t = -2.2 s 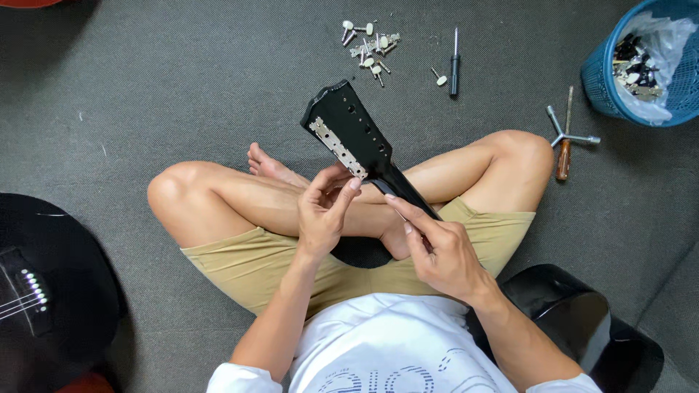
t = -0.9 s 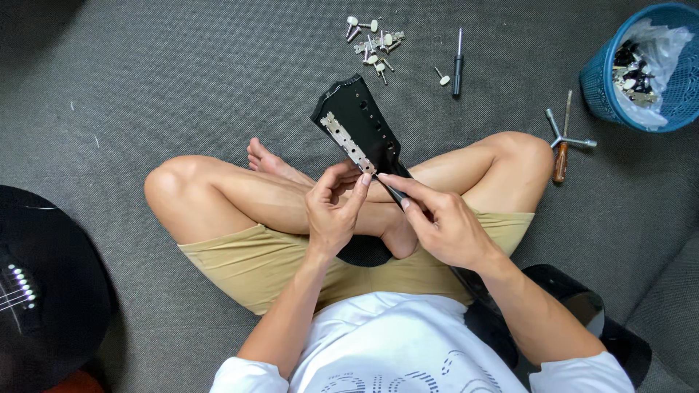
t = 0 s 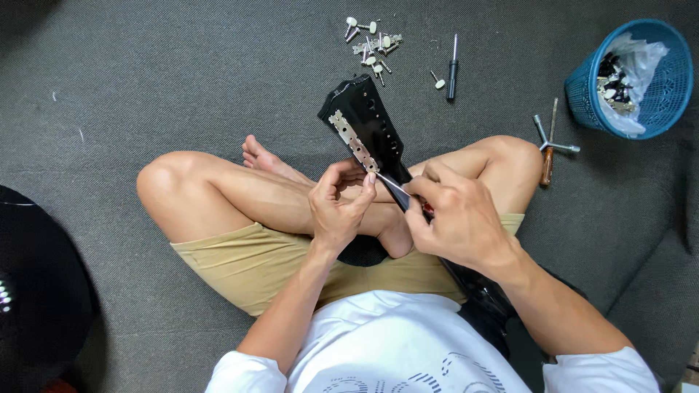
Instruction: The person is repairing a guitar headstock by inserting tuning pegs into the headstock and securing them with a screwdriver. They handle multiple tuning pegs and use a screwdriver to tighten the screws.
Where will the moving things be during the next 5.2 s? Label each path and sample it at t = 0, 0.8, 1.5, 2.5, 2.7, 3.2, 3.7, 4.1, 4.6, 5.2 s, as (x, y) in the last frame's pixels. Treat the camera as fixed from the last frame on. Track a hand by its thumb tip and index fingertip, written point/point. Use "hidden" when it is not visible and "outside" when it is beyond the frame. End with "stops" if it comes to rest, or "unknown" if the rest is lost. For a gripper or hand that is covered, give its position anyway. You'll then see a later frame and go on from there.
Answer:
red-handled screwdriver: (422, 205) (405, 196) (409, 199) (410, 198) (405, 201) (405, 201) (406, 201) (407, 203) (396, 203) (455, 156)
right hand: (413, 201)/(407, 193) (416, 208)/(399, 202) (412, 211)/(421, 204) (407, 209)/(415, 195) (410, 216)/(414, 206) (411, 212)/(418, 207) (411, 212)/(418, 209) (414, 210)/(427, 220) (416, 217)/(407, 205) (464, 159)/(466, 165)

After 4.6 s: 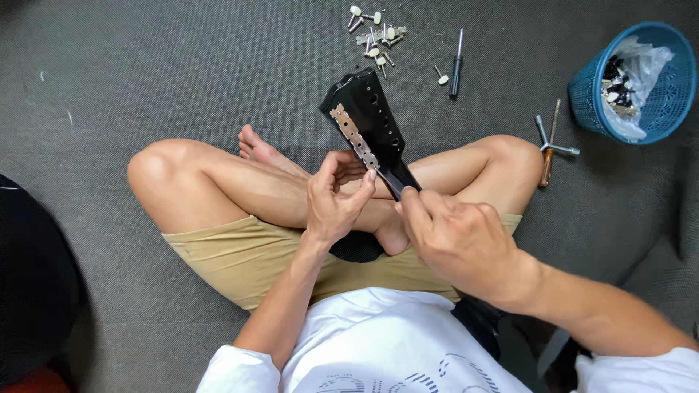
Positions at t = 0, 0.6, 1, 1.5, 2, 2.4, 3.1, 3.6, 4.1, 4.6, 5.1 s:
red-handled screwdriver: (401, 198) (466, 152) (449, 51) (406, 16) (415, 7) (452, 198) (460, 217) (446, 215) (441, 214) (435, 212) (422, 215)
small metal screw: hidden hidden hidden hidden hidden (416, 185) (393, 190) (379, 193) (376, 190) (380, 191) hidden
left hand: (372, 172)/(360, 161) (378, 171)/(362, 165) (383, 167)/(365, 167) (379, 167)/(359, 166) (366, 173)/(345, 147) (402, 203)/(404, 189) (386, 205)/(390, 207) (373, 190)/(374, 189) (370, 191)/(371, 189) (378, 193)/(373, 186) (377, 193)/(381, 191)
right hand: (421, 213)/(412, 201) (476, 155)/(476, 162) (454, 53)/(442, 43) (392, 15)/(394, 16) (404, 4)/(405, 11) (423, 185)/(420, 183) (439, 218)/(426, 195) (447, 215)/(426, 200) (443, 214)/(423, 199) (438, 210)/(411, 193) (423, 217)/(403, 214)

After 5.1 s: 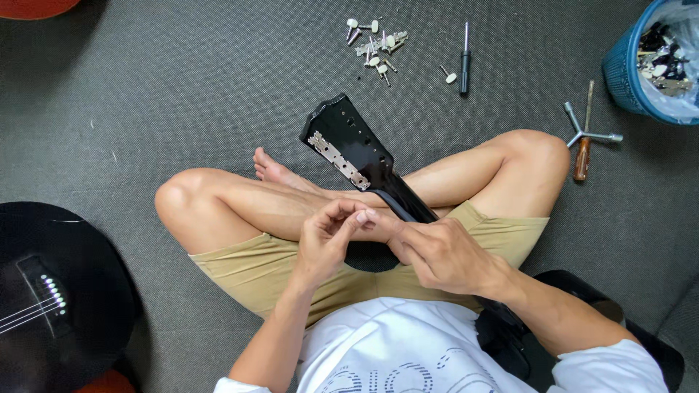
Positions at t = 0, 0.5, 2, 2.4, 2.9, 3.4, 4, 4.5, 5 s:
red-handled screwdriver: (405, 236) hidden (354, 201) (358, 201) (367, 205) (370, 210) (364, 203) (372, 199) (370, 203)
left hand: (368, 212)/(373, 210) (344, 190)/(337, 183) (348, 184)/(332, 162) (351, 180)/(336, 168) (349, 180)/(336, 166) (345, 180)/(339, 162) (342, 170)/(327, 183) (342, 173)/(328, 180) (348, 179)/(334, 175)
right hand: (405, 238)/(386, 235) (401, 213)/(365, 184) (377, 217)/(360, 210) (366, 212)/(363, 197) (365, 224)/(374, 209) (360, 228)/(400, 228) (362, 211)/(369, 188) (375, 215)/(396, 202) (372, 221)/(391, 207)

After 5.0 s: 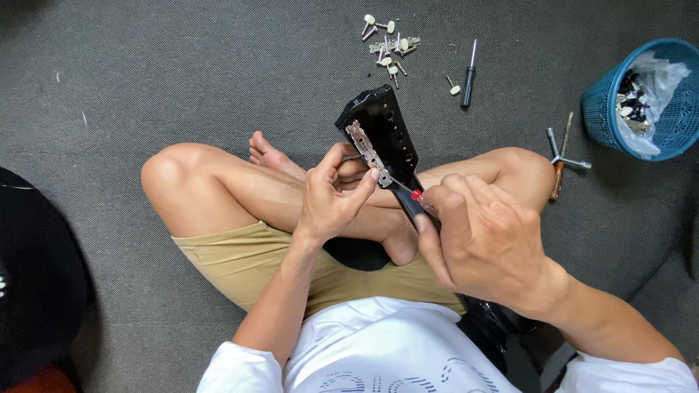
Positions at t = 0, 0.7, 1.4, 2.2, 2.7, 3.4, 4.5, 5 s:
red-handled screwdriver: (418, 196) (414, 197) (418, 191) (409, 198) (411, 201) (408, 199) (397, 190) (395, 188)
right hand: (419, 214)/(441, 202) (430, 209)/(420, 199) (410, 205)/(426, 183) (408, 207)/(433, 217) (398, 216)/(438, 223) (429, 217)/(414, 198) (430, 219)/(403, 193) (403, 202)/(397, 188)

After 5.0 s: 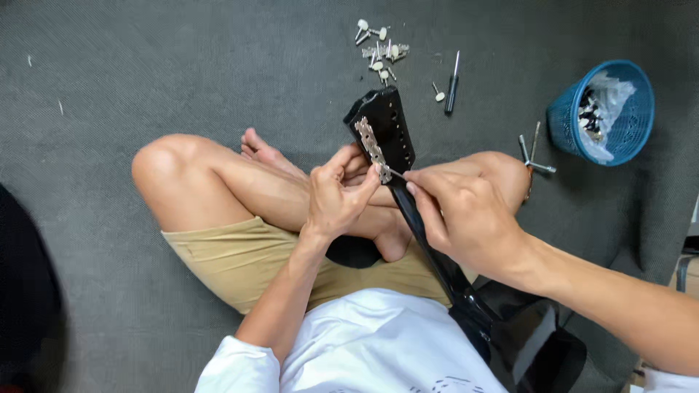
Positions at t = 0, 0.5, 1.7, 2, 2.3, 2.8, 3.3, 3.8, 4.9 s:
red-handled screwdriver: (406, 178) (396, 181) (395, 177) (401, 183) (399, 181) (395, 178) (461, 163) (464, 196) (407, 22)
left hand: (378, 166)/(368, 168) (377, 168)/(373, 152) (377, 168)/(376, 157) (379, 168)/(371, 160) (379, 166)/(364, 168) (369, 168)/(364, 160) (370, 170)/(366, 159) (377, 165)/(366, 155) (381, 158)/(374, 156)
right hand: (415, 191)/(408, 178) (418, 199)/(419, 198) (413, 197)/(408, 192) (437, 205)/(412, 182) (421, 199)/(396, 176) (407, 191)/(401, 188) (470, 173)/(459, 160) (455, 195)/(448, 192) (399, 25)/(399, 18)

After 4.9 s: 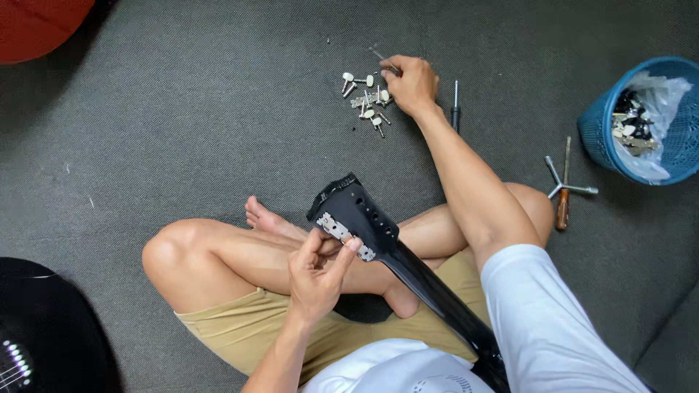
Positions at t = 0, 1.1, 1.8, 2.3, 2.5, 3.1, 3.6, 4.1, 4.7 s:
red-handled screwdriver: (391, 67) (432, 351) (397, 330) (392, 322) (394, 321) hidden hidden hidden (352, 268)
small metal screw: hidden (391, 312) (365, 303) (366, 308) (365, 314) hidden hidden hidden (336, 262)
left hand: (355, 243)/(348, 240) (387, 301)/(390, 288) (354, 296)/(367, 293) (355, 305)/(361, 302) (359, 312)/(363, 306) (353, 281)/(359, 278) (325, 257)/(321, 248) (332, 253)/(319, 229) (337, 244)/(326, 233)
right hand: (383, 71)/(381, 64) (400, 316)/(388, 312) (422, 335)/(387, 327) (417, 327)/(378, 321) (416, 329)/(380, 318) (397, 313)/(352, 284) (378, 277)/(344, 241) (380, 281)/(339, 239) (381, 285)/(382, 296)

